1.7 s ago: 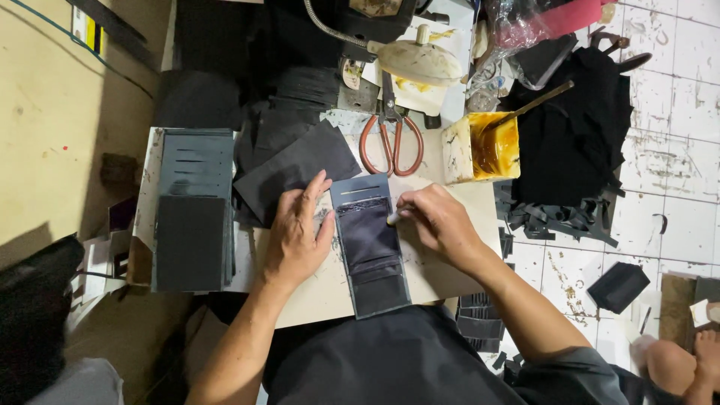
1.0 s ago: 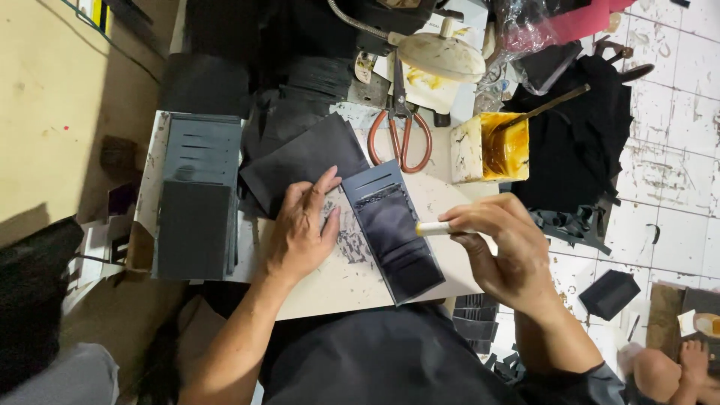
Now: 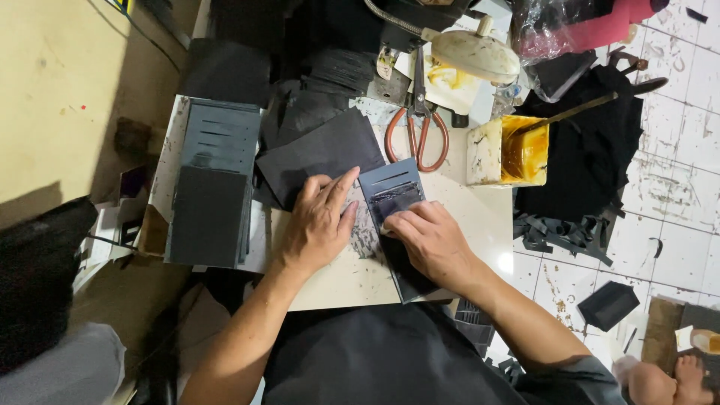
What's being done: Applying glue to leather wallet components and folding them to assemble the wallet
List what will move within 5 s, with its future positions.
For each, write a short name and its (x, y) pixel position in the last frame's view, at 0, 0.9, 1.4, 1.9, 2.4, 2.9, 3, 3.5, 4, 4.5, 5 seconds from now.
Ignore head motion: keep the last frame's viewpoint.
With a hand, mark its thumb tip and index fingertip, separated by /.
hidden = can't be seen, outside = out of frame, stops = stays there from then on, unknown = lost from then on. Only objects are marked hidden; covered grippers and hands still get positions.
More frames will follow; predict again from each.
blue-grey slotted leather wallet panel: (406, 231) (402, 248) (403, 245) (402, 246) (385, 243) stops
small white glue applicator stick: (389, 228) (431, 137) (413, 118) (416, 123) stops
black fabric lining piece: (318, 158) (318, 158) (318, 158) (328, 164) (332, 152) (446, 238) (443, 243) (412, 186) (644, 124) (529, 201) (515, 242)
stack of black fabric sheets: (315, 161) (315, 161) (315, 161) (315, 161) (326, 149) (379, 199) (379, 199) (355, 156) (322, 174) (327, 163) (283, 144)
left hand: (357, 204)/(362, 168) (409, 330)/(426, 295) (399, 331)/(421, 300) (340, 185)/(338, 161) (327, 166)/(319, 152) (405, 259)/(413, 249) (402, 259)/(408, 253) (363, 206)/(344, 188) (268, 161)/(261, 156) (323, 163)/(302, 133) (293, 142)/(237, 96)
right hand: (388, 225)/(383, 222) (451, 184)/(435, 150) (422, 150)/(420, 134) (431, 200)/(433, 187) (415, 250)/(412, 232) (424, 268)/(441, 189) (421, 258)/(433, 195) (459, 178)/(475, 160) (623, 164)/(647, 146) (526, 230)/(537, 227) (506, 280)/(521, 276)

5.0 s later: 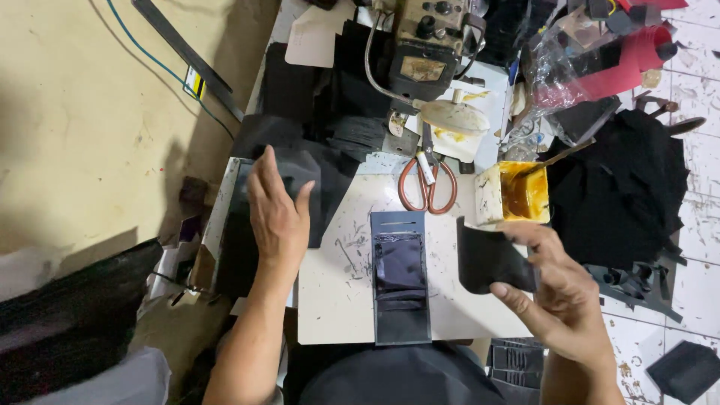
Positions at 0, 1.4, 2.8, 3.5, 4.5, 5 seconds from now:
black fabric lining piece: (493, 259) (402, 270) (400, 270) (402, 276) (402, 282) (396, 264)
left hand: (312, 183)/(269, 150) (386, 237)/(372, 252) (378, 240)/(371, 235) (401, 267)/(380, 232) (363, 242)/(379, 231) (440, 319)/(426, 272)
right hand: (496, 297)/(508, 293) (415, 226)/(425, 232) (418, 228)/(440, 193) (419, 230)/(443, 193) (378, 247)/(384, 206) (417, 228)/(413, 183)

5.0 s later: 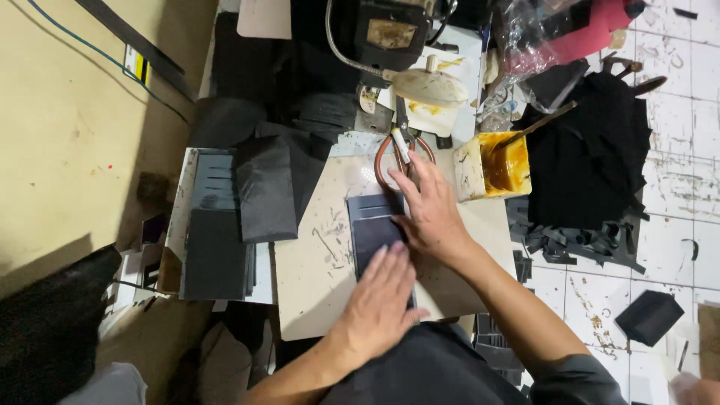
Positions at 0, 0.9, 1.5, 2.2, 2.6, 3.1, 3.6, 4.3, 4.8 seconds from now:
blue-grey slotted leather wallet panel: (380, 253) (385, 267) (400, 268) (355, 259) (342, 263) (342, 265) (344, 264) (349, 265) (358, 255)
small white glue applicator stick: (401, 144) (401, 144) (401, 144) (401, 144) (401, 144) (401, 144) (401, 144) (511, 156) (490, 158)
black fabric lining piece: (379, 254) (389, 277) (401, 281) (339, 266) (330, 269) (329, 271) (331, 270) (344, 270) (353, 259)
left hand: (428, 309)/(410, 261) (359, 262)/(336, 225) (386, 250)/(381, 234) (366, 238)/(372, 222) (396, 303)/(388, 272) (374, 279)/(370, 253) (362, 261)/(351, 235) (356, 260)/(338, 236) (357, 239)/(354, 222)
right hand: (398, 215)/(391, 169) (423, 219)/(422, 188) (434, 226)/(446, 190) (397, 246)/(418, 183) (383, 251)/(373, 170) (367, 230)/(365, 159) (404, 191)/(405, 169) (522, 168)/(530, 155) (502, 161)/(499, 147)

